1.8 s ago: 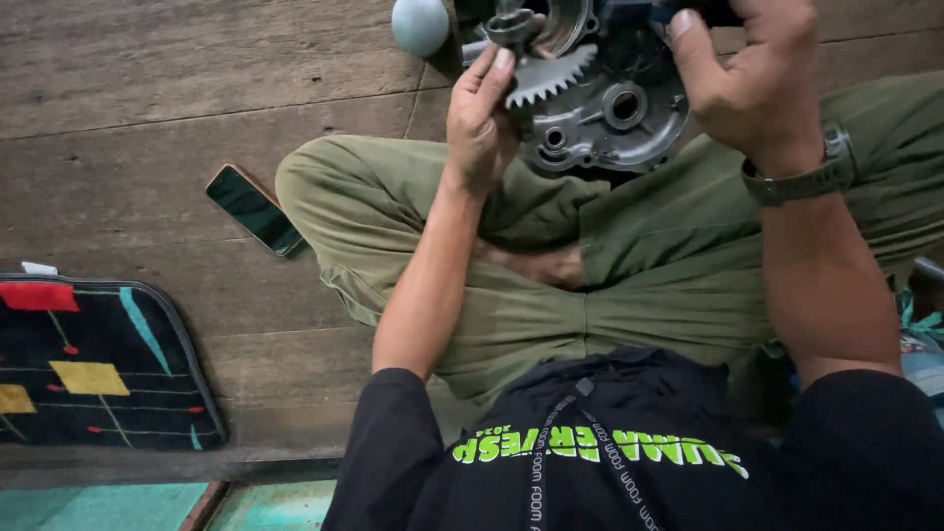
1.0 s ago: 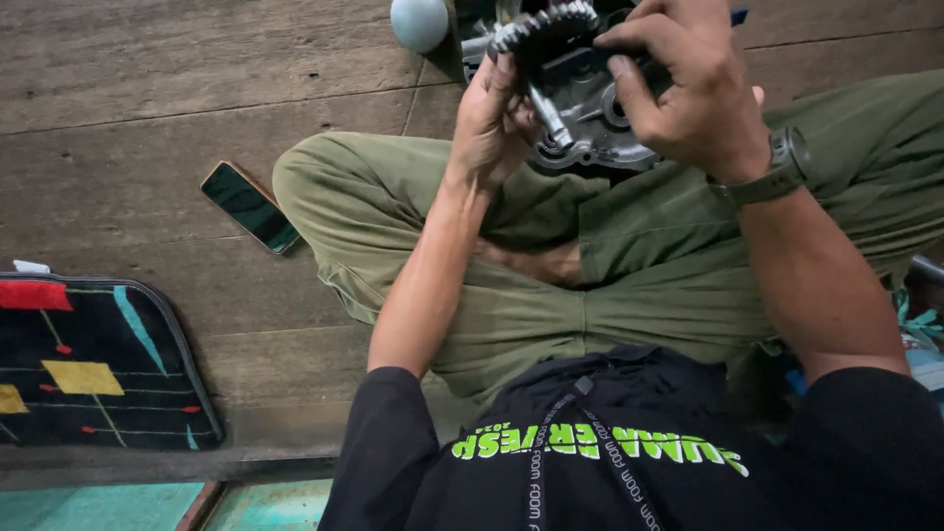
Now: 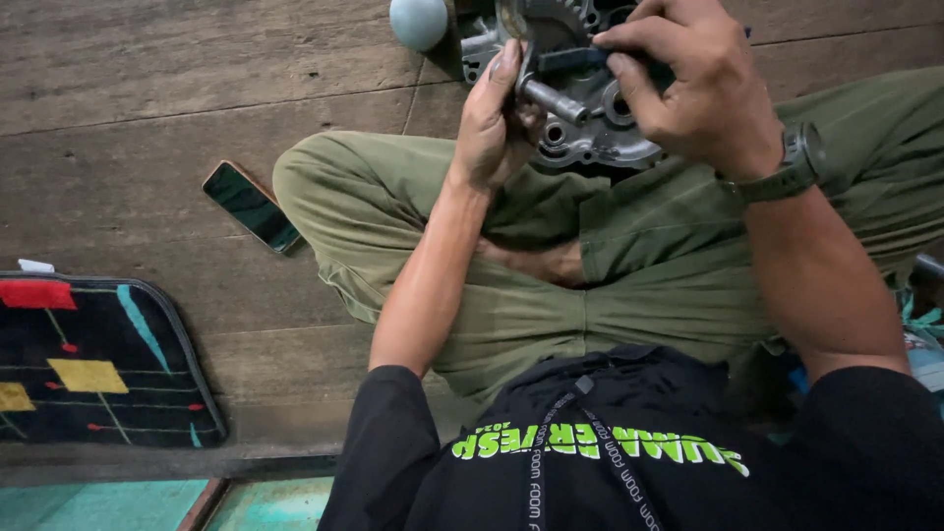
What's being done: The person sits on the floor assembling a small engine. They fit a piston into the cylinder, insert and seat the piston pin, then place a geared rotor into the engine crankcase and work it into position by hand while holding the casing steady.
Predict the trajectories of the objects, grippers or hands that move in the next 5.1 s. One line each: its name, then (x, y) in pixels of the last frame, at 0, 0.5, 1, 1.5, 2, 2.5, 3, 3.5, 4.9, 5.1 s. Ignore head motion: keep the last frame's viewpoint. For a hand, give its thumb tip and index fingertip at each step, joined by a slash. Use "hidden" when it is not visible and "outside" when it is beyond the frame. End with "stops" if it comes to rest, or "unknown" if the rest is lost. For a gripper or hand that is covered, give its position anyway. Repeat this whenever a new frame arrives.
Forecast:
toothed metal sector gear with shaft: (537, 47) (544, 46) (551, 47) (546, 59) (551, 59) (523, 37) (517, 40) (522, 44) (536, 63) (542, 75)
small blue and black brush: (599, 56) (586, 66) (573, 75) (597, 51) (599, 45) (593, 53) (597, 46) (603, 40) (615, 41) (604, 52)
left hand: (506, 50)/(528, 57) (502, 50)/(531, 74) (508, 49)/(539, 64) (507, 50)/(535, 66) (507, 53)/(540, 63) (493, 44)/(525, 64) (487, 51)/(524, 69) (490, 62)/(520, 51) (510, 85)/(538, 62) (521, 99)/(540, 58)
right hand: (618, 62)/(610, 49) (606, 76)/(597, 59) (595, 86)/(585, 70) (621, 58)/(613, 38) (625, 52)/(614, 33) (618, 58)/(607, 44) (625, 56)/(615, 39) (631, 53)/(619, 34) (645, 59)/(631, 37) (632, 69)/(624, 49)

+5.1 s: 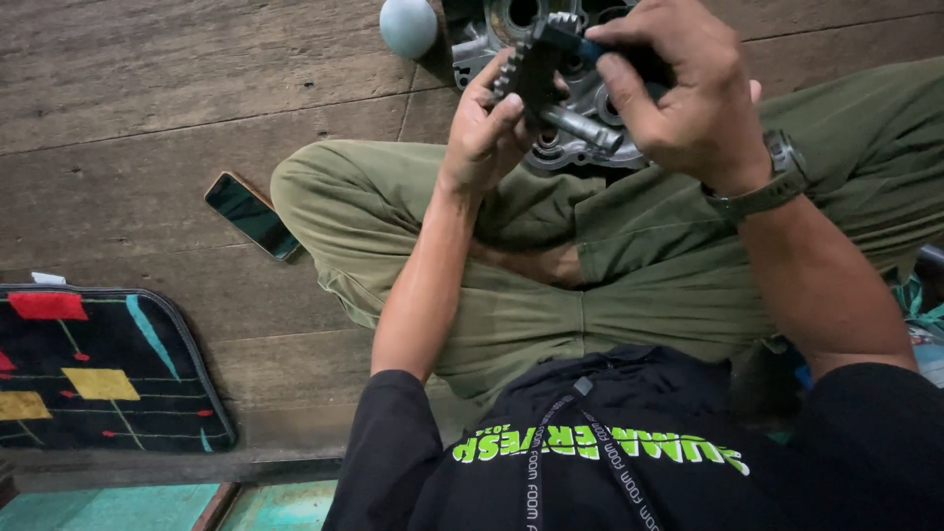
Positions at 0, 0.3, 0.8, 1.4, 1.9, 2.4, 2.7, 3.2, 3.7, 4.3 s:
toothed metal sector gear with shaft: (534, 74) (526, 67) (524, 77) (492, 112) (497, 108) (501, 108) (503, 110) (511, 123) stops
small blue and black brush: (593, 50) (600, 43) (593, 52) (610, 50) (609, 44) (578, 83) (594, 63) (577, 107) (579, 86) (576, 91)
left hand: (513, 99)/(532, 56) (507, 101)/(521, 59) (507, 102)/(518, 63) (474, 107)/(492, 98) (471, 109)/(500, 101) (468, 98)/(514, 91) (495, 87)/(520, 89) (513, 96)/(529, 99) (518, 101)/(532, 107) (518, 101)/(536, 117)
right hand: (622, 66)/(613, 46) (626, 60)/(616, 43) (620, 65)/(609, 43) (642, 65)/(629, 48) (636, 63)/(625, 50) (621, 82)/(610, 74) (635, 76)/(616, 63) (623, 104)/(615, 99) (624, 89)/(610, 82) (622, 89)/(606, 84)

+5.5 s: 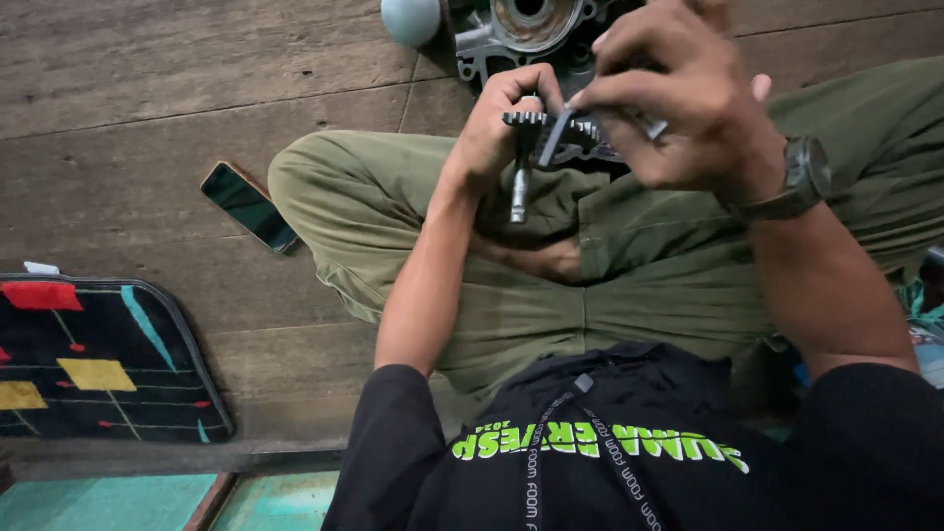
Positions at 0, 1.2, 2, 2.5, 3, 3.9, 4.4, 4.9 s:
toothed metal sector gear with shaft: (534, 130) (539, 133) (548, 142) (550, 148) (550, 150) (557, 154) (551, 130) (543, 67)
small blue and black brush: (568, 114) (559, 116) (561, 116) (578, 102) (580, 91) (561, 130) (592, 69) (593, 62)
left hand: (537, 113)/(551, 118) (549, 114)/(556, 119) (553, 115)/(557, 128) (557, 126)/(554, 130) (565, 127)/(564, 136) (574, 131)/(568, 130) (552, 106)/(555, 113) (522, 70)/(556, 81)
right hand: (618, 116)/(607, 107) (618, 117)/(601, 110) (607, 111)/(596, 105) (612, 97)/(596, 86) (615, 84)/(603, 78) (607, 135)/(592, 119) (636, 67)/(619, 55) (626, 56)/(617, 46)

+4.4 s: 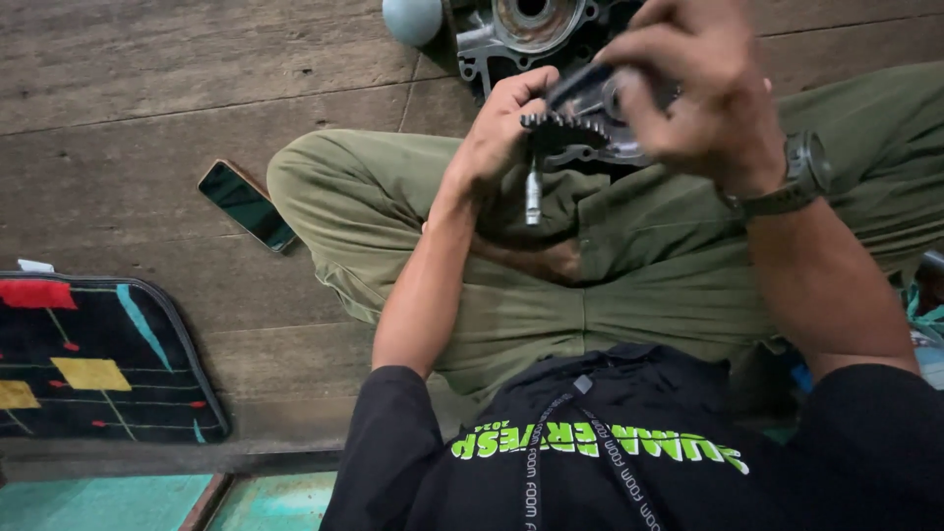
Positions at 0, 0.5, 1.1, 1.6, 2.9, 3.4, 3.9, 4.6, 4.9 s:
toothed metal sector gear with shaft: (552, 133) (544, 70) (545, 66) (544, 54) stops
small blue and black brush: (593, 72) (594, 65) (575, 66) (581, 44) (571, 47) (574, 41) (575, 45) (573, 48) (586, 30)
left hand: (553, 109)/(556, 116) (523, 73)/(557, 84) (511, 62)/(547, 59) (520, 65)/(550, 45) (508, 57)/(536, 42) (507, 61)/(534, 38) (509, 60)/(534, 47) (507, 60)/(532, 44) (508, 59)/(535, 36)
right hand: (637, 71)/(620, 59) (627, 60)/(619, 50) (614, 79)/(590, 54) (614, 64)/(591, 31) (600, 69)/(590, 41) (603, 64)/(590, 32) (607, 63)/(591, 36) (604, 73)/(590, 40) (618, 59)/(603, 32)

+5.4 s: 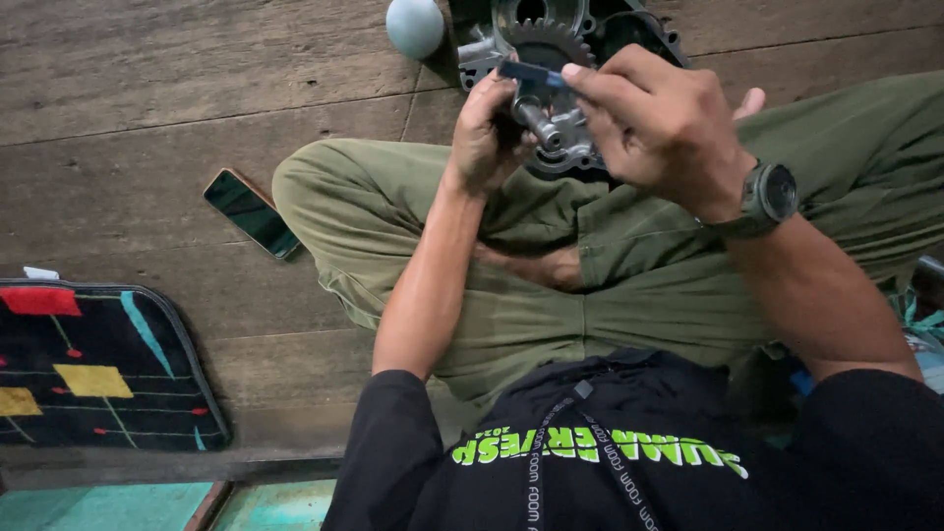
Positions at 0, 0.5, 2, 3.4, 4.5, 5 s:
toothed metal sector gear with shaft: (543, 65) (543, 71) (538, 120) (595, 41) outside outside
small blue and black brush: (558, 80) (585, 52) (573, 99) (650, 20) outside outside
left hand: (509, 78)/(529, 72) (514, 81)/(539, 67) (513, 125)/(537, 110) (550, 52)/(559, 32) unknown
right hand: (592, 106)/(582, 80) (623, 75)/(614, 49) (597, 121)/(583, 91) (587, 61)/outside outside outside

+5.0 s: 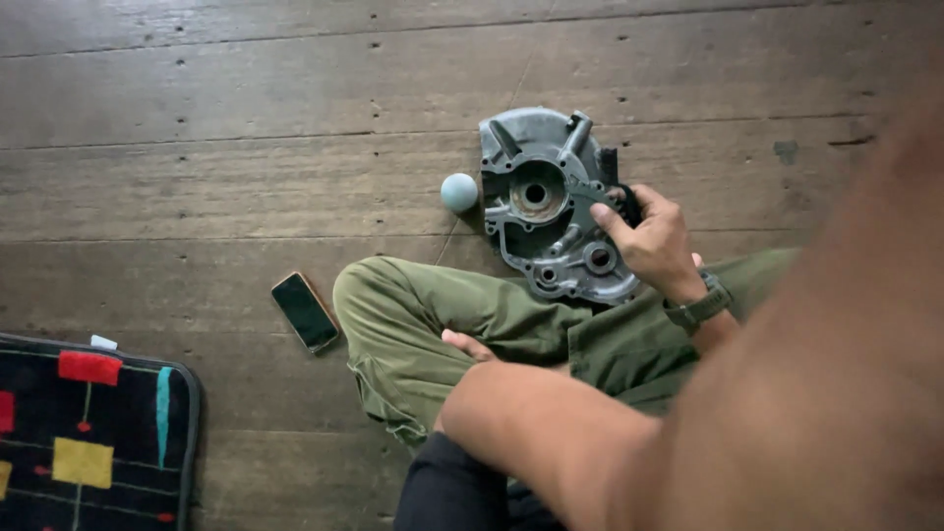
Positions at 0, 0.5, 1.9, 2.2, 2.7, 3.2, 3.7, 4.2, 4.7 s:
toothed metal sector gear with shaft: (586, 207) (585, 201) (580, 207) (572, 219) (556, 205) (555, 205) (554, 209) (546, 210) (546, 205)
small blue and black brush: (619, 186) (620, 183) (617, 175) (595, 191) (599, 188) (584, 204) (586, 205) (595, 197) (584, 205)
right hand: (598, 208)/(606, 205) (599, 201)/(608, 197) (598, 200)/(594, 198) (597, 205)/(596, 193) (602, 200)/(602, 182) (596, 210)/(598, 195) (598, 210)/(600, 194) (601, 208)/(603, 190) (592, 215)/(594, 198)

